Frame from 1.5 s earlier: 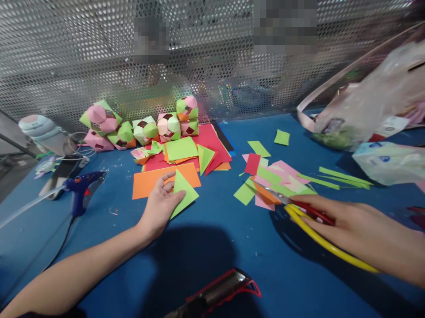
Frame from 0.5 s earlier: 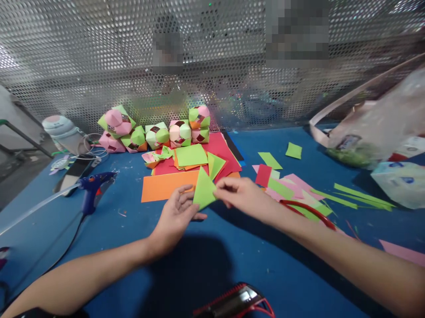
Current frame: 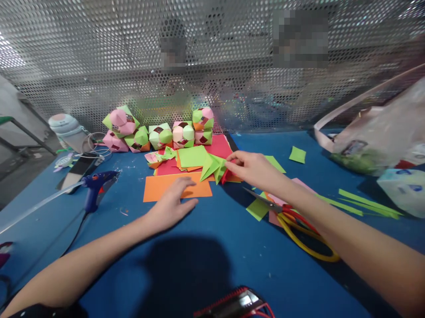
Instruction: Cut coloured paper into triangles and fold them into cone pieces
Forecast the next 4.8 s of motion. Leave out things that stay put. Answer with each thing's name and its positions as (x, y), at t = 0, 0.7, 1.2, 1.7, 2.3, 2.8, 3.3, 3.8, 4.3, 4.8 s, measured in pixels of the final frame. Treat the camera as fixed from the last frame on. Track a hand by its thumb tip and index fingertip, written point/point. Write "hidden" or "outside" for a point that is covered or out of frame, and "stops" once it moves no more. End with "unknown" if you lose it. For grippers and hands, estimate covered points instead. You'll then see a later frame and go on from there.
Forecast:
orange paper strip: (177, 185) (187, 196) (186, 194) (222, 235) (224, 217) (221, 215) (237, 223) (250, 243) (253, 256) (251, 259)
left hand: (198, 201)/(198, 186) (181, 210)/(184, 196) (191, 206)/(188, 214) (207, 261)/(211, 268) (181, 178)/(201, 183) (206, 208)/(211, 199) (205, 205)/(209, 201) (209, 215)/(216, 210) (197, 215)/(197, 219) (196, 218)/(200, 222)
right hand: (228, 163)/(226, 166) (212, 209)/(211, 201) (220, 200)/(213, 198) (235, 220)/(229, 218) (230, 210)/(225, 204) (230, 209)/(224, 203) (243, 205)/(233, 200) (224, 205)/(218, 200) (227, 218)/(221, 221) (228, 232)/(216, 233)

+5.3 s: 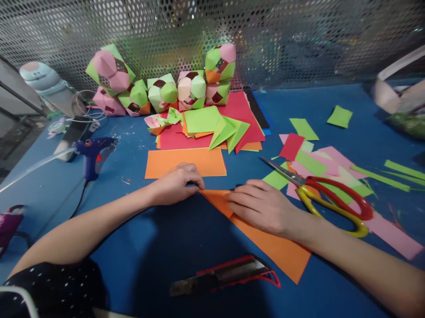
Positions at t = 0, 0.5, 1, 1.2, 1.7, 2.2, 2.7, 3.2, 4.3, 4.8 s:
orange paper strip: (262, 235) (264, 239) (264, 238) (264, 238) (265, 239) (263, 241) (248, 225) (251, 230) (253, 233) (253, 234)
left hand: (199, 188)/(204, 192) (199, 189)/(204, 193) (198, 189)/(204, 193) (197, 188)/(203, 193) (198, 189)/(203, 193) (196, 188)/(202, 194) (200, 186)/(208, 193) (200, 187)/(207, 196) (210, 198)/(205, 203) (234, 247)/(229, 226)
right hand: (234, 208)/(226, 209) (237, 211)/(231, 212) (235, 213)/(232, 213) (236, 211)/(233, 213) (236, 212)/(232, 212) (238, 215)/(232, 215) (243, 219)/(233, 216) (244, 217)/(234, 213) (239, 219)/(235, 215) (241, 216)/(235, 213)

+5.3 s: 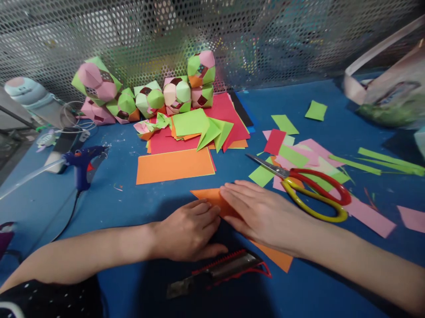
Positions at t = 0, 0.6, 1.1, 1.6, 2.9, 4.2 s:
orange paper strip: (239, 221) (234, 219) (232, 216) (231, 217) (235, 221) (256, 241)
left hand: (230, 252)/(221, 226) (223, 235)/(218, 222) (215, 223)/(210, 203) (214, 216)/(203, 209) (196, 192)/(199, 198) (193, 191)/(198, 197)
right hand: (224, 213)/(221, 194) (230, 214)/(225, 204) (227, 210)/(220, 193) (226, 211)/(218, 196) (222, 213)/(213, 200) (219, 217)/(207, 210)

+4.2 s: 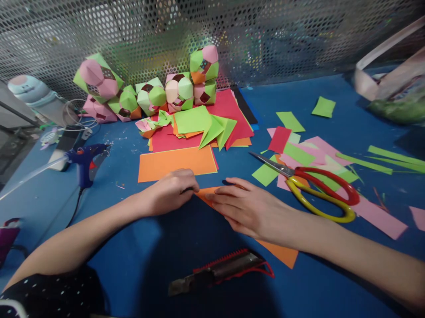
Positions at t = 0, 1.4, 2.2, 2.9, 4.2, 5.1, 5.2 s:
red and yellow handled scissors: (298, 178) (298, 178) (298, 178) (298, 178) (278, 216) (263, 215) (263, 215)
orange paper strip: (259, 240) (254, 224) (258, 222) (245, 203) (213, 145) (224, 145) (224, 145)
left hand: (195, 190)/(200, 195) (213, 213)/(202, 200) (220, 212)/(217, 192) (214, 192)/(214, 193) (194, 170)/(187, 150) (202, 178)/(190, 156) (201, 179)/(190, 156)
right hand: (221, 215)/(209, 209) (215, 222)/(211, 196) (239, 184)/(235, 189) (235, 172)/(221, 166) (277, 227)/(256, 206) (260, 219)/(241, 207) (260, 221)/(241, 206)

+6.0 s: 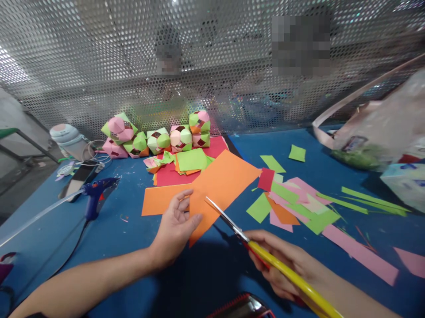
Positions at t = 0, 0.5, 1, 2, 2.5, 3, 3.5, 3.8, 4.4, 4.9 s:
red and yellow handled scissors: (259, 250) (260, 250) (259, 251) (254, 251) (253, 251) (251, 252) (249, 252) (249, 253) (273, 256) (273, 253)
orange paper strip: (221, 185) (215, 184) (217, 185) (214, 196) (213, 195) (214, 202) (217, 202) (217, 203) (217, 207) (217, 207)
folded orange paper triangle: hidden hidden hidden hidden hidden hidden hidden hidden (182, 199) (195, 169)
left hand: (204, 213)/(193, 192) (201, 211)/(189, 190) (204, 213)/(191, 191) (207, 217)/(193, 194) (209, 220)/(196, 196) (215, 226)/(202, 202) (217, 232)/(206, 208) (219, 235)/(209, 212) (184, 196)/(179, 180) (189, 166)/(190, 149)
right hand: (258, 268)/(238, 241) (267, 264)/(240, 244) (258, 264)/(239, 239) (250, 264)/(239, 242) (248, 266)/(236, 241) (247, 267)/(233, 239) (243, 272)/(231, 239) (240, 268)/(229, 241) (276, 266)/(253, 241) (280, 260)/(258, 240)

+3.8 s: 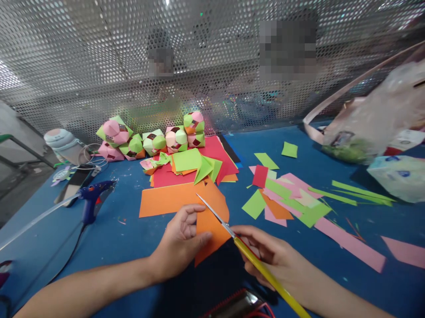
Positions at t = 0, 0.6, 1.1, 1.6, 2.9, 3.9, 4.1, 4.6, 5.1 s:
red and yellow handled scissors: (244, 249) (268, 252) (269, 249) (278, 217) (286, 216) stops
orange paper strip: (213, 202) (213, 206) (213, 206) (216, 207) (229, 226) (232, 238) (232, 242) (229, 246) (229, 247)
folded orange paper triangle: hidden (179, 200) (191, 169) stops
left hand: (214, 233)/(204, 211) (180, 196)/(175, 181) (185, 167)/(185, 150) (218, 211)/(217, 187) (207, 210)/(204, 205) (201, 222)/(206, 215) (200, 223)/(206, 223) (202, 226)/(205, 228) (201, 226)/(203, 230)
right hand: (236, 264)/(226, 238) (271, 261)/(248, 238) (275, 255)/(254, 236) (284, 222)/(276, 213) (232, 209)/(224, 196) (229, 213)/(224, 217) (232, 216)/(227, 221) (232, 236)/(221, 237) (235, 243)/(224, 245)

